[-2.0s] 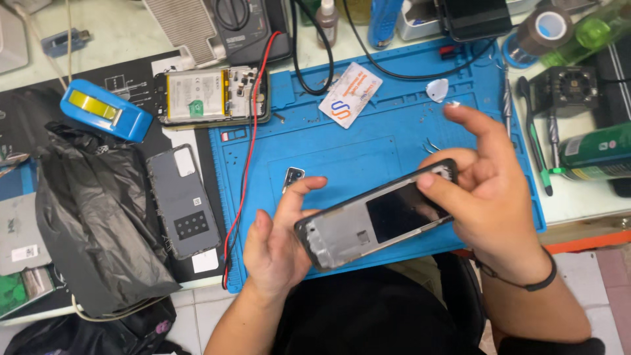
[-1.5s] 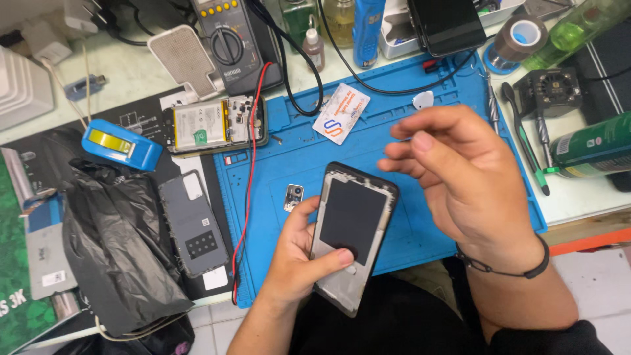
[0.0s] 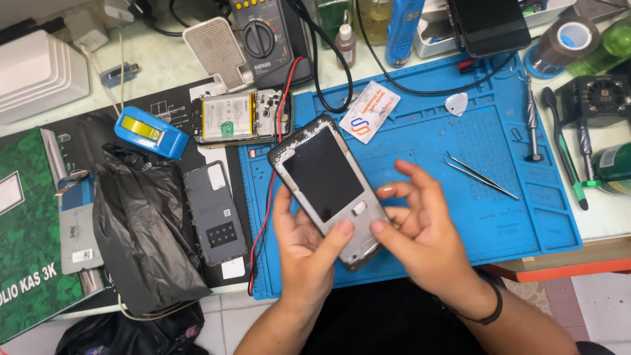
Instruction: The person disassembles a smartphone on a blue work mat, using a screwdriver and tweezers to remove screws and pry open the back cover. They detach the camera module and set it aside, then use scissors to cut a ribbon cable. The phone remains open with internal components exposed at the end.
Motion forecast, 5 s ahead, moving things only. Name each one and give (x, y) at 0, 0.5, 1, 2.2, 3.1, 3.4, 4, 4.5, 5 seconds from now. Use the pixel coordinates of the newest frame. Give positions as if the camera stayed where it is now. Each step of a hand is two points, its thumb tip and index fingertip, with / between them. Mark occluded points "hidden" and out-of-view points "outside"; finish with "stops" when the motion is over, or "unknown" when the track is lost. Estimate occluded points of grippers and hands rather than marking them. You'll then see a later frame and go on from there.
opened black smartphone without back cover: (328, 192) (360, 237) (339, 227) (355, 233) (397, 225) (372, 224) (381, 225) (386, 229) (386, 229)
black smartphone with intact screen: (490, 23) (490, 23) (490, 23) (490, 23) (490, 23) (490, 23) (490, 23) outside (459, 24)
left hand: (347, 226)/(298, 177) (343, 234)/(338, 189) (320, 217)/(317, 192) (356, 222)/(352, 194) (352, 254)/(352, 229) (347, 225)/(330, 201) (359, 230)/(346, 208) (366, 231)/(350, 212) (370, 233)/(354, 214)
right hand: (376, 229)/(395, 165) (384, 238)/(365, 189) (371, 233)/(359, 221) (369, 203)/(394, 195) (433, 207)/(440, 170) (401, 213)/(405, 196) (467, 152)/(486, 151) (444, 29)/outside outside

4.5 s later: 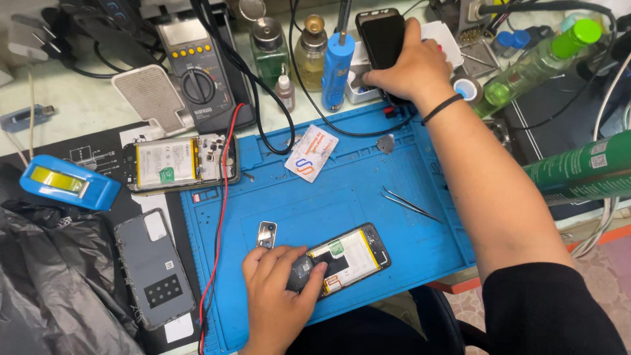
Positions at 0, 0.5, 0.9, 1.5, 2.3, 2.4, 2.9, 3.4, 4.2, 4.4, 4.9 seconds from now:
black-handled scissors: hidden hidden hidden hidden (439, 205) (440, 210) (435, 220) (411, 245) (395, 265) (409, 258) (373, 239)
black smartphone with intact screen: (387, 51) (381, 79) stops
left hand: (319, 267)/(302, 250) (322, 268)/(306, 251) (318, 272)/(305, 252) (296, 286)/(302, 242) (312, 270)/(332, 229) (313, 267)/(335, 228) (324, 265)/(349, 223) (321, 261)/(338, 220) (315, 263)/(329, 217) (314, 261)/(323, 212) (313, 258)/(322, 212)
right hand: (370, 80)/(413, 19) (400, 46)/(404, 20) (418, 93)/(420, 74) (474, 140)/(463, 142) (481, 216)/(469, 229) (479, 222)/(468, 235) (473, 233)/(466, 245) (442, 262)/(425, 231) (429, 272)/(408, 235) (440, 267)/(415, 230) (410, 249)/(381, 215)

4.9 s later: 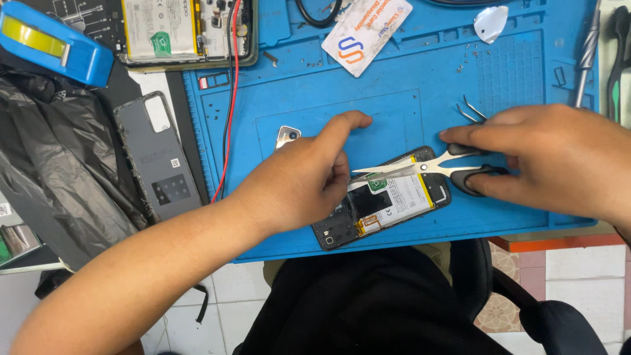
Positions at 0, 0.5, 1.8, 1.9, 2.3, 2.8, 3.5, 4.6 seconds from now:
black-handled scissors: (425, 168) (413, 170) (432, 168) (457, 157) (550, 157) (552, 156) (559, 106) (549, 106)
left hand: (341, 182)/(364, 123) (341, 181)/(363, 133) (340, 172)/(348, 128) (331, 174)/(337, 133) (294, 185)/(325, 154) (284, 188)/(291, 130) (293, 192)/(290, 140) (208, 107)/(179, 48)
right hand: (475, 189)/(445, 137) (460, 191)/(426, 142) (477, 203)/(456, 137) (497, 202)/(484, 130) (552, 209)/(577, 137) (552, 201)/(584, 138) (548, 153)/(571, 111) (452, 187)/(453, 154)

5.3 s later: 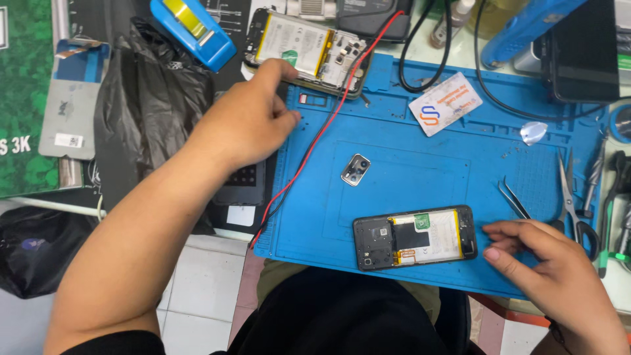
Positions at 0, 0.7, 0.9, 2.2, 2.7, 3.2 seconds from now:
left hand: (298, 114)/(291, 74) (303, 119)/(298, 66) (304, 113)/(309, 63) (293, 112)/(274, 27) (296, 115)/(279, 32) (286, 96)/(293, 64)
right hand: (484, 252)/(490, 232) (478, 267)/(479, 243) (476, 266)/(479, 244) (470, 265)/(468, 244) (472, 267)/(470, 247) (470, 271)/(470, 251)

